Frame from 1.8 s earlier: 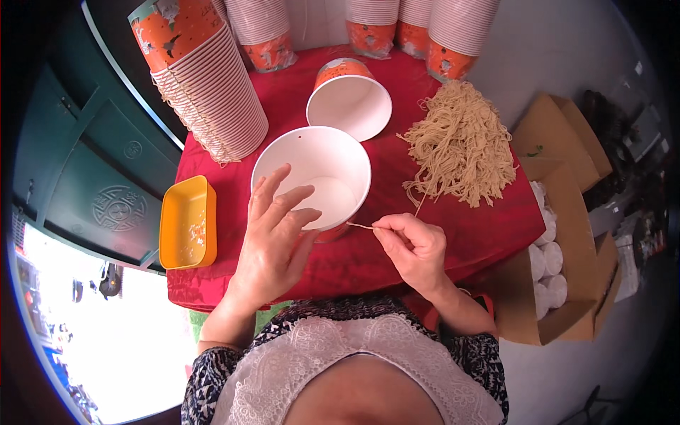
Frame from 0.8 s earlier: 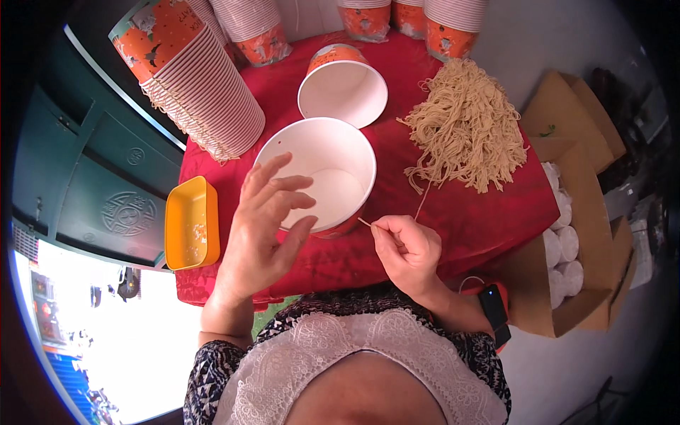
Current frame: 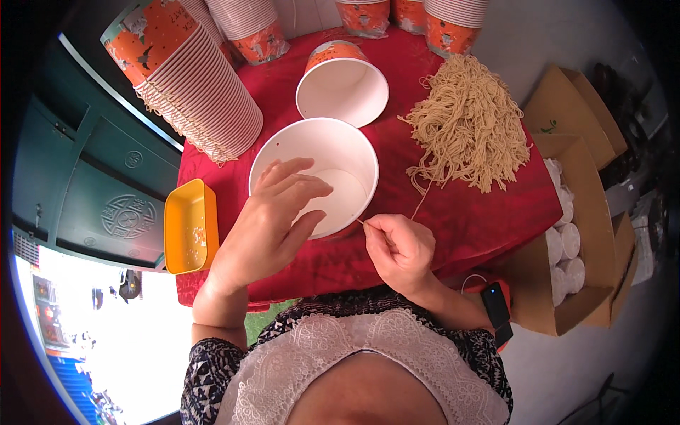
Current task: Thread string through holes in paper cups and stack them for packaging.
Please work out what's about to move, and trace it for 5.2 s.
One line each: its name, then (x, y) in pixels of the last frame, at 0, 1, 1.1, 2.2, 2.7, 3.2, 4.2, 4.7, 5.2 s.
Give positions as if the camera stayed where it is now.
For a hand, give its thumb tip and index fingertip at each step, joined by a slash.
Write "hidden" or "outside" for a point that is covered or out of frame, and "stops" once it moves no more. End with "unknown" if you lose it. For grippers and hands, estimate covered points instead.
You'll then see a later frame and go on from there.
piece of beige string: (410, 219) (402, 216) (402, 216) (366, 197) (366, 197) (367, 191) (365, 196) (370, 199) (368, 209)
left hand: (312, 215)/(323, 195) (350, 222)/(341, 229) (351, 221)/(342, 228) (359, 216)/(355, 215) (357, 210)/(351, 206) (361, 217)/(351, 214) (359, 216)/(352, 204) (352, 210)/(346, 203) (343, 198)/(339, 198)
right hand: (366, 227)/(371, 227) (361, 228)/(362, 225) (362, 228)/(363, 224) (372, 208)/(369, 197) (376, 217)/(376, 211) (372, 201)/(371, 194) (367, 210)/(363, 200) (373, 213)/(376, 213) (376, 233)/(373, 235)

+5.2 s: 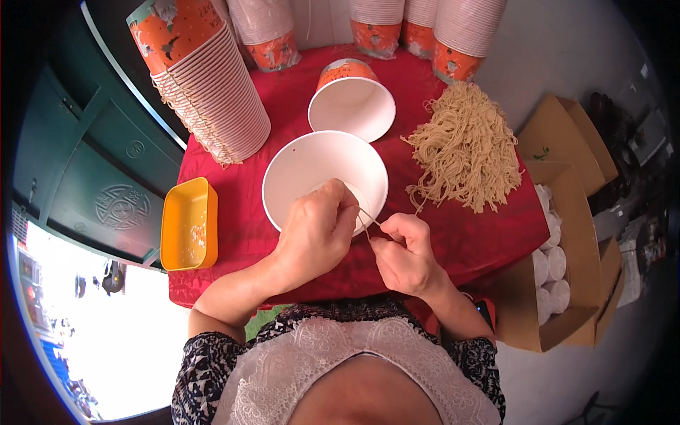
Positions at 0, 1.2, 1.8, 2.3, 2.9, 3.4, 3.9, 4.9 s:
orange patterned paper cup: (325, 186) (326, 186) (326, 187) (326, 187) (326, 186) (368, 217) (315, 184) (315, 187)
piece of beige string: (372, 221) (362, 223) (365, 223) (375, 240) (381, 231) (441, 182) (413, 180) (379, 178)
left hand: (349, 209)/(345, 209) (350, 226)/(352, 221) (353, 238)/(359, 228) (339, 228)/(348, 231) (339, 227)/(340, 231) (288, 210)/(335, 186) (313, 230)/(309, 226) (364, 252)/(357, 250)
right hand: (377, 244)/(375, 245) (365, 228)/(365, 225) (365, 226)/(362, 232) (376, 241)/(379, 234) (393, 235)/(391, 233) (454, 180)/(449, 175) (461, 211)/(449, 203) (416, 224)/(413, 210)

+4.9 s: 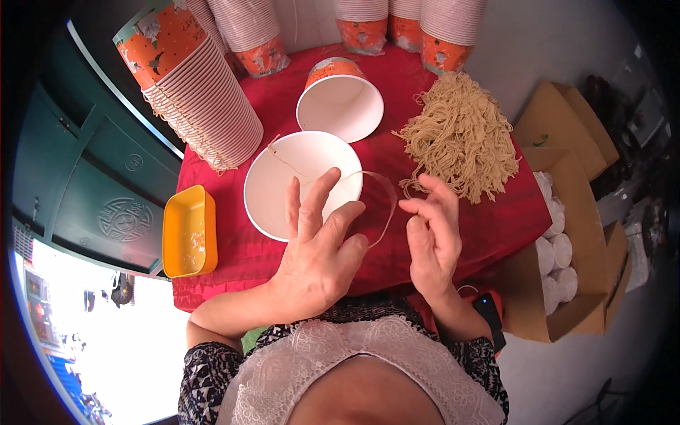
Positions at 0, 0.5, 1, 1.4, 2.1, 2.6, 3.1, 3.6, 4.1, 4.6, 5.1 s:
piece of beige string: (367, 173) (361, 181) (358, 180) (358, 180) (357, 182) (358, 182) (356, 182) (353, 182) (357, 191) (346, 181) (347, 183)
left hand: (356, 249)/(348, 247) (333, 214)/(333, 205) (309, 201)/(301, 195) (312, 204)/(305, 199) (325, 225)/(331, 217) (327, 228)/(329, 223) (327, 227)/(323, 227) (326, 234)/(314, 237) (343, 221)/(340, 225) (349, 219)/(346, 218) (343, 207)/(340, 210)
right hand: (407, 217)/(404, 204) (368, 242)/(372, 240) (358, 245)/(369, 252) (355, 242)/(366, 251) (351, 230)/(355, 232) (349, 231)/(352, 234) (345, 232)/(350, 234) (342, 232)/(346, 230) (390, 227)/(381, 221) (359, 216)/(344, 201) (358, 215)/(356, 201)

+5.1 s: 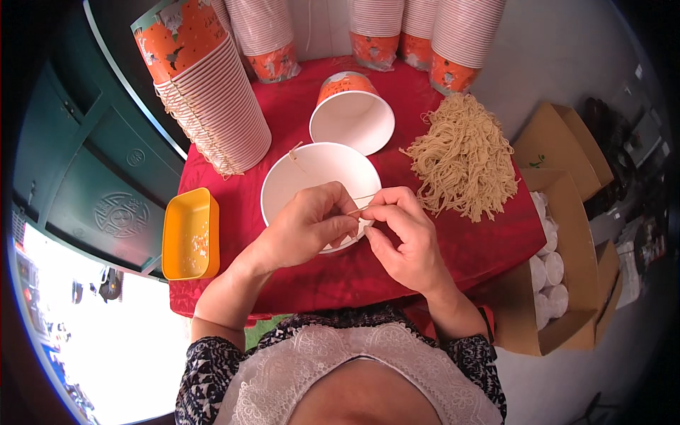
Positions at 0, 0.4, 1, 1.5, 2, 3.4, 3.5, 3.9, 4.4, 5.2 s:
piece of beige string: (361, 198) (361, 198) (361, 200) (357, 192) (351, 194) (355, 200) (353, 198) (349, 197) (346, 196) (343, 193)
left hand: (356, 221)/(352, 223) (357, 221)/(353, 223) (355, 225)/(350, 226) (352, 235)/(348, 230) (347, 225)/(344, 220) (340, 220)/(340, 217) (342, 228)/(345, 224) (345, 241)/(347, 234) (344, 229)/(345, 223) (347, 240)/(357, 225)
right hand: (369, 229)/(369, 216) (363, 227)/(370, 221) (362, 234)/(367, 234) (366, 220)/(366, 215) (365, 222)/(362, 213) (368, 231)/(373, 228) (368, 227)/(372, 224) (357, 224)/(362, 221) (353, 234)/(356, 229) (357, 230)/(355, 233)

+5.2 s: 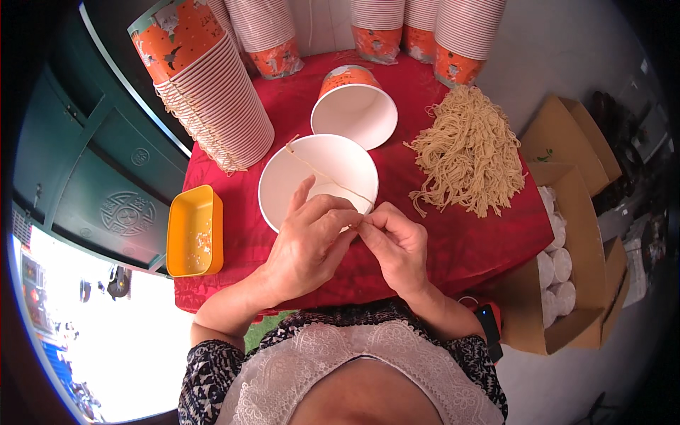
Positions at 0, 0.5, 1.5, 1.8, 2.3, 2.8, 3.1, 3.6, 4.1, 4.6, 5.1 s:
orange patterned paper cup: (318, 187) (318, 187) (319, 186) (334, 175) (228, 163) (86, 102) (109, 42) (167, 10) (176, 21) (178, 28) (176, 30)
piece of beige string: (344, 188) (342, 190) (358, 181) (380, 152) (336, 188) (113, 146) (133, 73) (152, 62) (169, 83) (172, 88) (167, 88)
left hand: (349, 235)/(358, 221) (348, 229)/(349, 227) (326, 235)/(327, 232) (266, 239)/(253, 229) (191, 240)/(187, 237) (51, 133)/(49, 130) (70, 53)/(71, 52) outside outside (151, 3)/(152, 3) (154, 4)/(159, 3)
right hand: (358, 226)/(357, 228) (364, 227)/(362, 222) (365, 232)/(371, 212) (377, 208)/(385, 201) (340, 230)/(344, 202) (405, 204)/(397, 203) (409, 208)/(401, 208) (407, 211)/(399, 213) stops

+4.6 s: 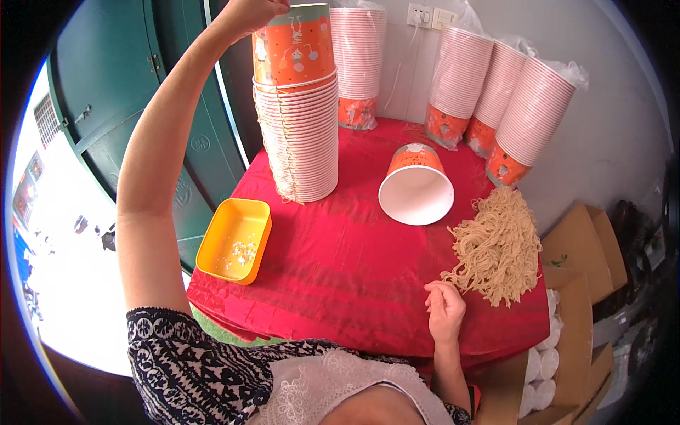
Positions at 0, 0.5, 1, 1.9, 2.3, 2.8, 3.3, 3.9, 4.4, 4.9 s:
orange patterned paper cup: (416, 186) (416, 186) (416, 186) (373, 229) (373, 235) (371, 234) (371, 234) (371, 234) (372, 250) (375, 250)
piece of beige string: hidden hidden hidden hidden (445, 276) (440, 279) (411, 300) (437, 306) (441, 302) (437, 299)
left hand: (281, 9)/(280, 9) (288, 14)/(291, 15) (377, 176)/(367, 158) (323, 209)/(319, 226) (318, 243)/(313, 274) (350, 289)/(335, 307) (385, 308)/(383, 305) (333, 278)/(337, 262) (359, 289)/(362, 285) (354, 279)/(354, 273)
right hand: (435, 288)/(428, 288) (434, 289)/(428, 289) (448, 284)/(444, 279) (476, 281)/(478, 278) (455, 273)/(456, 268) (447, 275)/(451, 276) (414, 298)/(419, 298) (398, 318)/(399, 319) (400, 312)/(408, 319) (396, 306)/(405, 314)

